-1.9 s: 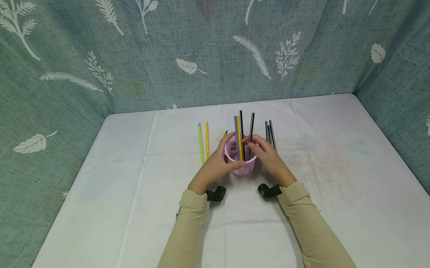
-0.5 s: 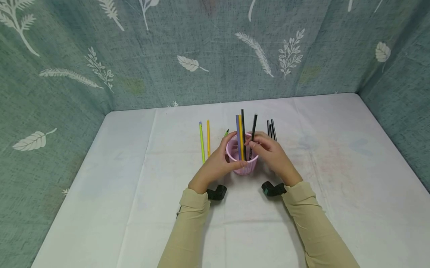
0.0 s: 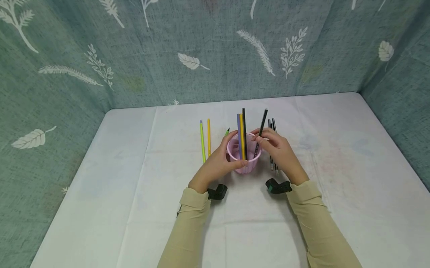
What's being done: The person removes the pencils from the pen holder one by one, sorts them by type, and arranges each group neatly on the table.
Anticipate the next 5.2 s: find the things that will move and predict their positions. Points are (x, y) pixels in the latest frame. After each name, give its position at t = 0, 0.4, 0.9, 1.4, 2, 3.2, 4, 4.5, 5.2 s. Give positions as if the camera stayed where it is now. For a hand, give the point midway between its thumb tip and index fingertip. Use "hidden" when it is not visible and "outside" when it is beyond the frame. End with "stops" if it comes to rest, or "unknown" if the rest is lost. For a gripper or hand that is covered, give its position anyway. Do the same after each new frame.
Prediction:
black and silver striped pencil: (261, 133) (269, 131) (277, 128) (304, 120) (298, 129) (286, 142) stops
green pencil with sharpened dark tip: (227, 132) (227, 132) (227, 132) (227, 132) (227, 132) (214, 143) stops
left hand: (234, 146) (237, 144) (237, 143) (237, 143) (237, 142) (237, 143) (237, 143) (234, 141) (233, 137)
right hand: (247, 140) (255, 135) (263, 130) (291, 119) (287, 126) (278, 139) (276, 129) (258, 131) (240, 143)

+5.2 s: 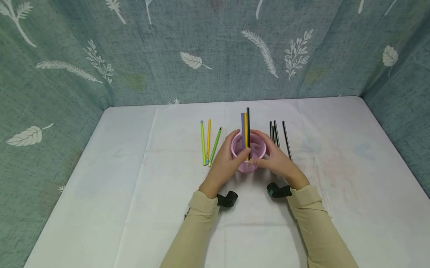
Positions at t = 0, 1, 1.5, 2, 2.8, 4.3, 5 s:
purple pencil: (243, 135) (234, 141) (219, 132) (200, 127) (188, 128) (196, 139) (198, 143)
left hand: (236, 139) (227, 138) (211, 129) (192, 122) (182, 125) (192, 143) (196, 143)

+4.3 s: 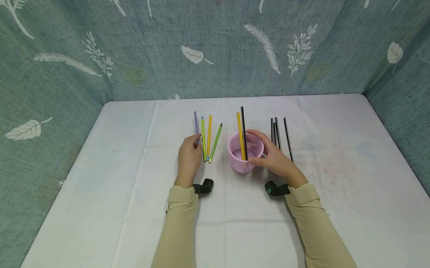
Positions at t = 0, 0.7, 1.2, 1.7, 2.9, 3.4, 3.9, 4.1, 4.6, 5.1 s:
purple pencil: (198, 136) (200, 140) (203, 143) stops
black and silver striped pencil: (245, 133) (245, 133) (245, 133) (245, 133) (245, 133) (247, 135) (249, 137) (251, 137) (252, 137) (258, 136)
yellow pencil: (241, 136) (241, 136) (241, 136) (241, 136) (241, 136) (245, 138) (247, 140) (247, 140) (250, 138) (250, 138)
left hand: (193, 139) (196, 140) (198, 137) (208, 133) (235, 147) (237, 149) stops

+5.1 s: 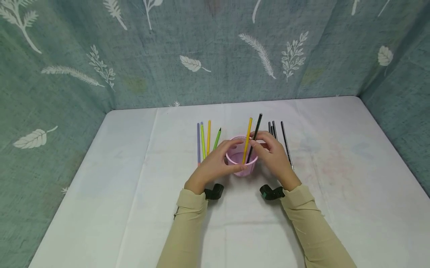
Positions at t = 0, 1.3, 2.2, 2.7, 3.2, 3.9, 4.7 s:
black and silver striped pencil: (254, 138) (294, 126) (280, 131) (286, 138) (289, 142) (286, 145) (280, 130)
right hand: (242, 141) (284, 123) (271, 131) (277, 135) (281, 140) (276, 142) (257, 137)

